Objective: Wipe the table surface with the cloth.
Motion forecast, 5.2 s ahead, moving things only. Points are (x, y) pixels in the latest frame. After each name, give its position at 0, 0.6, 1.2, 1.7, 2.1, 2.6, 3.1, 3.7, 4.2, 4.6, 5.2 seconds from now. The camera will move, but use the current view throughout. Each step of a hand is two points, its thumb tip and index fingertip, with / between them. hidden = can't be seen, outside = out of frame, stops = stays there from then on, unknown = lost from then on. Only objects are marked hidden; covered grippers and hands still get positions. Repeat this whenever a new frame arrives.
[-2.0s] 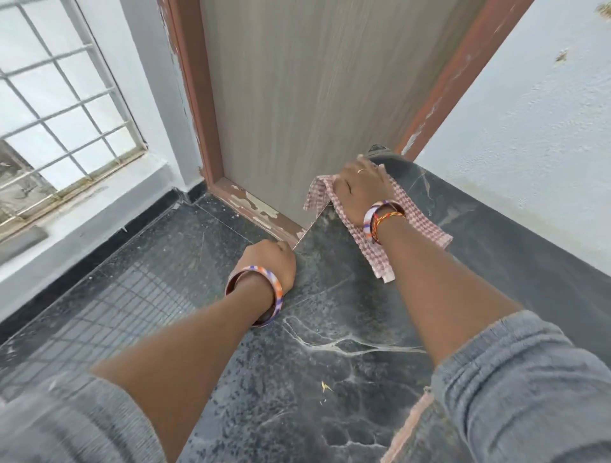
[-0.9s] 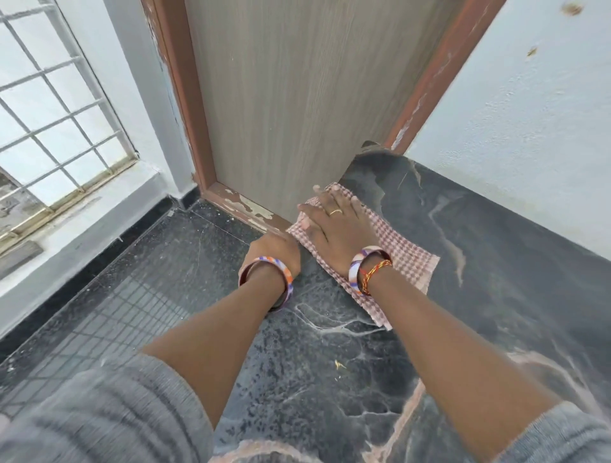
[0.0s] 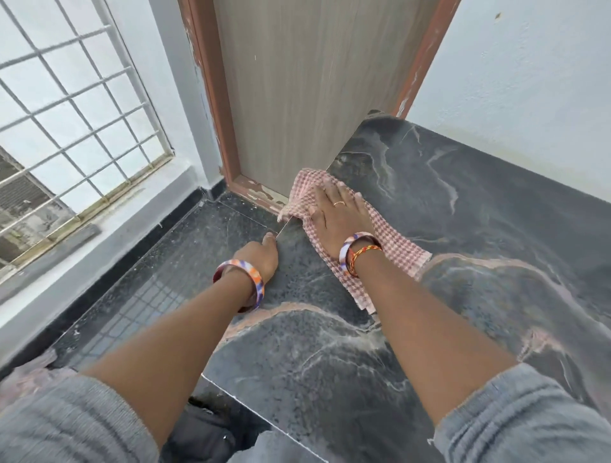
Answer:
red and white checkered cloth: (351, 234) (390, 322) (482, 418) outside (425, 457) (364, 443) (384, 348) (339, 241) (347, 216) (353, 194) (265, 359)
left hand: (266, 232)/(262, 258) (263, 239)/(255, 260) (260, 250)/(256, 246) (262, 256)/(254, 247) (222, 302)/(218, 300) (213, 309)/(215, 304) (208, 305)/(214, 316) (232, 257)/(240, 284) (271, 227)/(277, 251) (271, 226)/(270, 242) (197, 265)/(211, 301)
right hand: (318, 206)/(318, 181) (366, 274)/(389, 246) (471, 360)/(500, 337) (450, 414)/(472, 374) unknown

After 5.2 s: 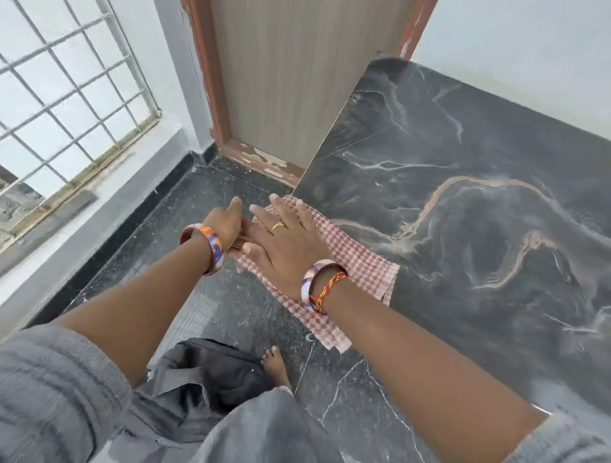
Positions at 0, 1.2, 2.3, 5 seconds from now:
red and white checkered cloth: (315, 267) (456, 345) outside (531, 181)
left hand: (237, 197)/(254, 228) (373, 250)/(357, 238) (550, 307)/(500, 286) (473, 140)/(466, 138)
right hand: (249, 238)/(243, 223) (438, 381)/(430, 329) outside (512, 146)/(516, 130)

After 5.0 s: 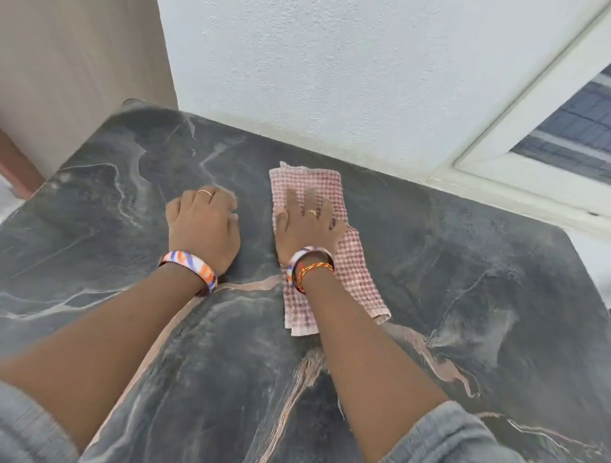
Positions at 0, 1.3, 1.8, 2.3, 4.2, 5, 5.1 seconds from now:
red and white checkered cloth: (320, 248) (377, 221) (456, 280) (433, 240) (569, 329) (601, 389) (599, 380)
left hand: (227, 217)/(224, 212) (206, 205)/(217, 201) (297, 224)/(290, 199) (419, 252)/(403, 218) (482, 281)/(485, 266) (485, 283)/(466, 259) (488, 276)/(470, 250)
right hand: (286, 211)/(294, 187) (354, 185)/(369, 172) (440, 242)/(448, 227) (410, 208)/(404, 186) (590, 287)/(572, 296) outside (590, 329)/(604, 316)

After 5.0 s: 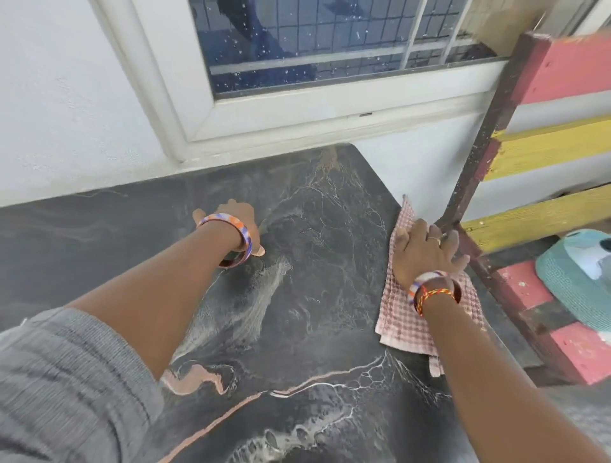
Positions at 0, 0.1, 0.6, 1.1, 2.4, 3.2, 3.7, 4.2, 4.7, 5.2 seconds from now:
red and white checkered cloth: (425, 286) (415, 280) (206, 348) (422, 332) outside outside outside outside outside outside
left hand: (264, 248)/(243, 231) (256, 242)/(237, 222) (91, 289)/(100, 261) (278, 299)/(282, 265) (426, 369)/(427, 344) (283, 387)/(292, 338) outside/(286, 427) outside outside outside
right hand: (408, 233)/(422, 226) (385, 236)/(400, 213) (130, 339)/(124, 297) (393, 284)/(399, 253) (604, 432)/(571, 440) (294, 443)/(310, 381) outside/(528, 421) outside outside outside

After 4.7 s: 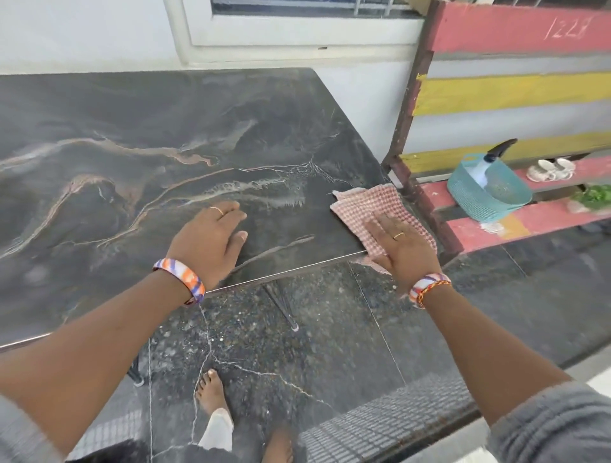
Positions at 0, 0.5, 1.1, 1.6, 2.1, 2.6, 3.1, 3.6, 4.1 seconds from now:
red and white checkered cloth: (384, 227) (241, 270) (237, 256) outside (171, 281) outside (222, 254) (371, 233) (372, 217)
left hand: (241, 231)/(239, 216) (225, 231)/(228, 216) (71, 242)/(82, 230) outside outside outside (100, 214)/(110, 204) (242, 171)/(245, 151) (253, 138)/(256, 123)
right hand: (365, 253)/(366, 223) (216, 291)/(218, 259) (211, 270)/(236, 249) outside (135, 273)/(183, 242) outside (178, 240)/(196, 211) (365, 197)/(381, 188) (383, 160)/(393, 182)

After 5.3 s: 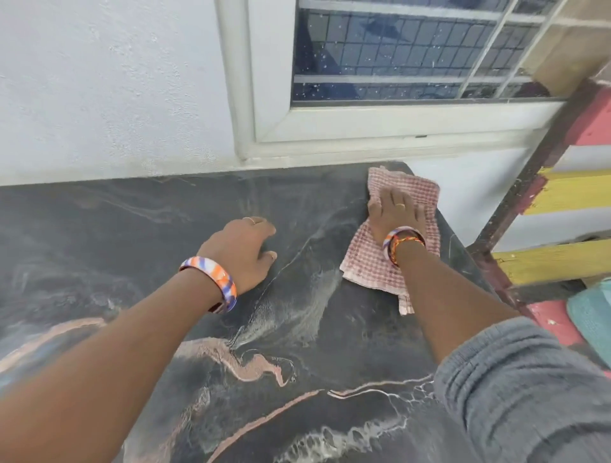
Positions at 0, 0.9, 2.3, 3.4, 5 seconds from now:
red and white checkered cloth: (396, 234) outside outside (301, 282) outside
left hand: (270, 248)/(271, 225) outside/(289, 434) outside (50, 318)/(53, 296) outside
right hand: (373, 201)/(380, 186) outside outside (266, 243)/(291, 224) outside

